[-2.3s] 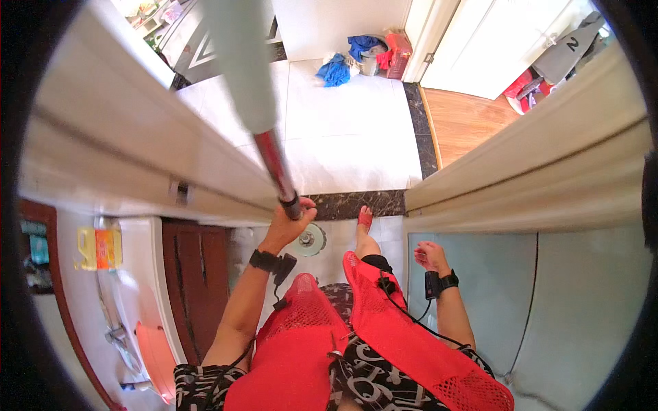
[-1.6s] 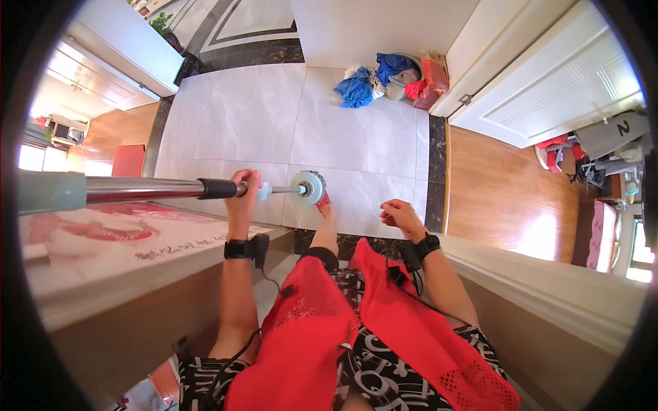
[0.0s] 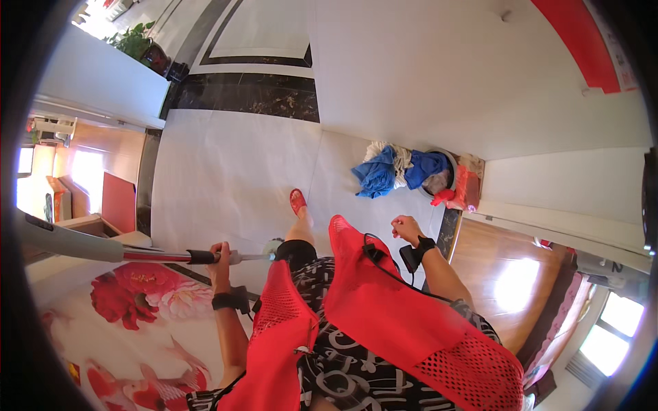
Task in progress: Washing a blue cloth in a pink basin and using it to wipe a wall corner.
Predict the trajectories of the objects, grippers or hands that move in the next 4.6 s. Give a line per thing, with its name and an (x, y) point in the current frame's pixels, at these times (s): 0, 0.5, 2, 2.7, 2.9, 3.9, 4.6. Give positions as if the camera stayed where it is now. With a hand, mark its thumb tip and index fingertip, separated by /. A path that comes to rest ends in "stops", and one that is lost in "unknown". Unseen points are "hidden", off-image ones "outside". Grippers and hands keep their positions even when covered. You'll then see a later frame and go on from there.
mint green spin mop: (214, 257) (218, 191) (239, 201) (166, 175) (144, 151) outside outside
blue cloth: (375, 174) (375, 174) (336, 177) (210, 78) (232, 54) outside outside
left hand: (224, 244)/(226, 246) (231, 175)/(234, 177) (250, 185)/(251, 187) (174, 159)/(176, 163) (154, 138)/(156, 143) outside outside
right hand: (394, 224)/(391, 226) (380, 217)/(378, 219) (341, 176)/(346, 179) (228, 52)/(229, 59) (230, 38)/(232, 44) outside outside

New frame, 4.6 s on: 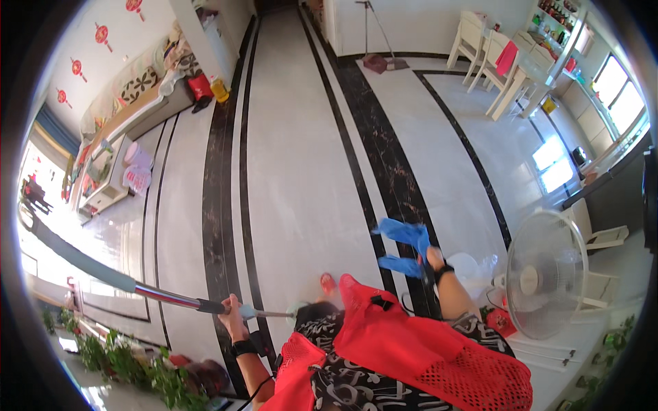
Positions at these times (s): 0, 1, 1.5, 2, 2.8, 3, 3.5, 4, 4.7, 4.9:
mint green spin mop: (218, 307) (263, 75) (304, 24) (337, 8) (361, 7) (355, 8) (358, 9) (358, 11) (358, 11) hidden
blue cloth: (405, 242) (397, 126) (385, 134) (385, 91) (347, 69) (351, 65) (369, 60) (363, 48) (347, 75) (354, 90)
left hand: (232, 295)/(234, 300) (270, 89)/(267, 90) (308, 39)/(304, 44) (340, 23)/(337, 26) (363, 20)/(361, 23) (358, 20)/(356, 23) (362, 20)/(358, 23) (357, 42)/(359, 43) (357, 76)/(350, 81) (354, 89)/(350, 96)
right hand: (420, 245)/(418, 257) (400, 132)/(407, 135) (388, 134)/(390, 140) (392, 87)/(393, 92) (352, 68)/(350, 73) (352, 63)/(350, 68) (364, 56)/(362, 61) (362, 47)/(365, 51) (348, 70)/(350, 76) (346, 89)/(347, 96)

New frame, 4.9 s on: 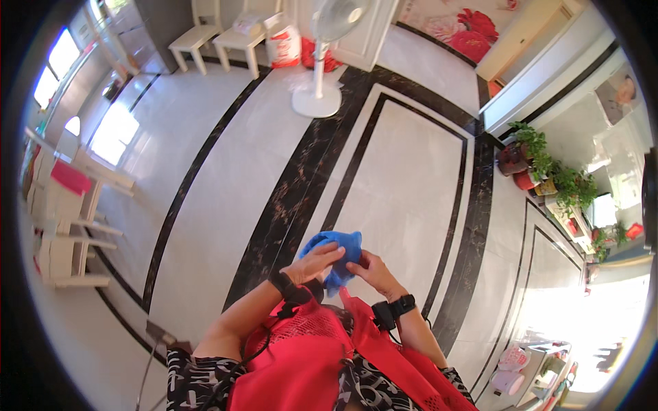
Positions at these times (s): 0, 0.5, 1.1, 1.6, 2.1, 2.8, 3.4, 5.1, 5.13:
blue cloth: (335, 256) (427, 174) (451, 101) (459, 56) (446, 29) (436, 16) outside outside outside
left hand: (340, 250)/(348, 248) (424, 181)/(419, 188) (446, 102)/(445, 108) (461, 54)/(459, 59) (440, 20)/(441, 23) (434, 6)/(435, 9) outside outside outside
right hand: (348, 263)/(348, 257) (433, 182)/(434, 192) (454, 100)/(452, 100) (466, 59)/(461, 61) (452, 32)/(450, 33) (442, 23)/(440, 22) outside outside outside

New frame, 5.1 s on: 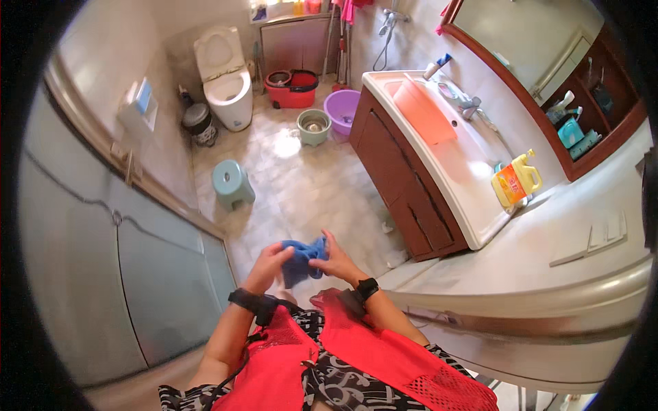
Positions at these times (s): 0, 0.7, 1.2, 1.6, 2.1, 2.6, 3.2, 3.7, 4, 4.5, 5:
blue cloth: (303, 259) (451, 177) (458, 186) (459, 173) (455, 173) (491, 185) (452, 193) (483, 174) (506, 104) (461, 110) (450, 122)
pink plastic basin: (424, 112) (424, 112) (424, 112) (431, 110) (444, 123) stops
left hand: (292, 250)/(299, 250) (317, 147)/(320, 154) (381, 84)/(381, 91) (407, 78)/(407, 84) (418, 94)/(418, 98) (464, 99)/(471, 99) (475, 110)/(479, 114) (445, 90)/(459, 90) (412, 98)/(422, 98) (410, 98)/(420, 97) (419, 96)/(425, 95)
right hand: (313, 256)/(315, 245) (468, 168)/(477, 165) (458, 136)/(452, 145) (454, 139)/(454, 146) (467, 156)/(466, 166) (507, 185)/(506, 192) (480, 198)/(480, 201) (514, 176)/(517, 194) (534, 101)/(539, 106) (498, 116)/(504, 117) (456, 158)/(465, 163)

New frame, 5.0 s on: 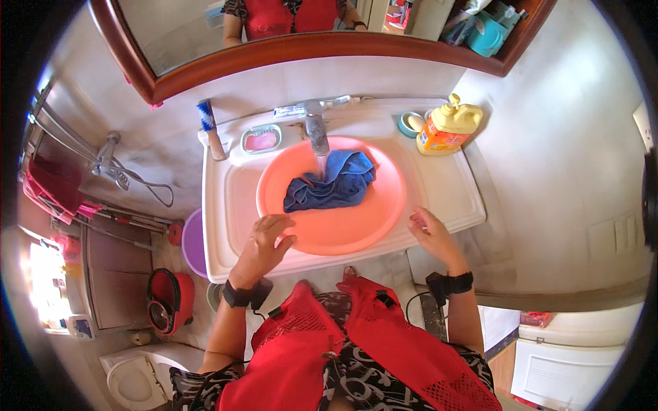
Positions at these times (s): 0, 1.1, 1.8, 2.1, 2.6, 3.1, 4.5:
blue cloth: (333, 184) (333, 184) (333, 184) (333, 184) (333, 184) (333, 184) (327, 159)
left hand: (293, 238)/(291, 225) (283, 229)/(274, 217) (282, 229)/(274, 216) (282, 229)/(274, 217) (281, 228)/(274, 217) (280, 227)/(272, 215) (305, 133)/(306, 124)
right hand: (411, 224)/(414, 207) (393, 216)/(403, 199) (392, 216)/(405, 198) (392, 217)/(405, 199) (393, 217)/(404, 199) (394, 217)/(405, 198) (385, 195)/(397, 182)

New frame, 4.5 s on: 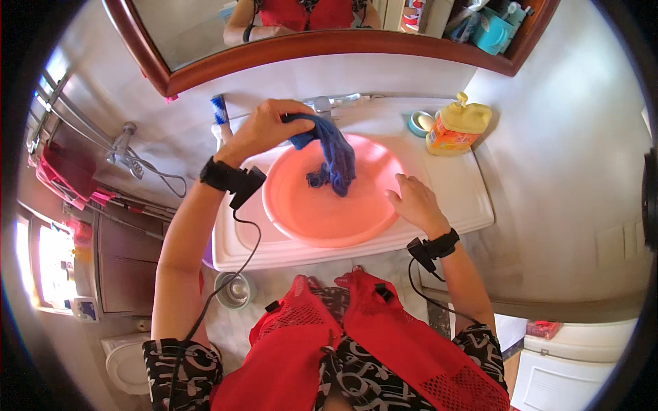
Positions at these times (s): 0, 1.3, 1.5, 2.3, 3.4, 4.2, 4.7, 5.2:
blue cloth: (331, 152) (334, 166) (324, 150) (327, 193) (332, 179) (317, 182) (324, 183) (332, 190)
left hand: (310, 126)/(312, 118) (335, 153)/(339, 151) (322, 134)/(329, 130) (304, 172)/(305, 169) (321, 176)/(325, 165) (309, 171)/(319, 163) (291, 165)/(296, 157) (316, 145)/(324, 124)
right hand: (390, 191)/(403, 179) (353, 182)/(350, 141) (334, 156)/(332, 142) (350, 191)/(334, 189) (333, 155)/(336, 149) (320, 166)/(317, 155) (354, 178)/(350, 164) (349, 187)/(338, 179)

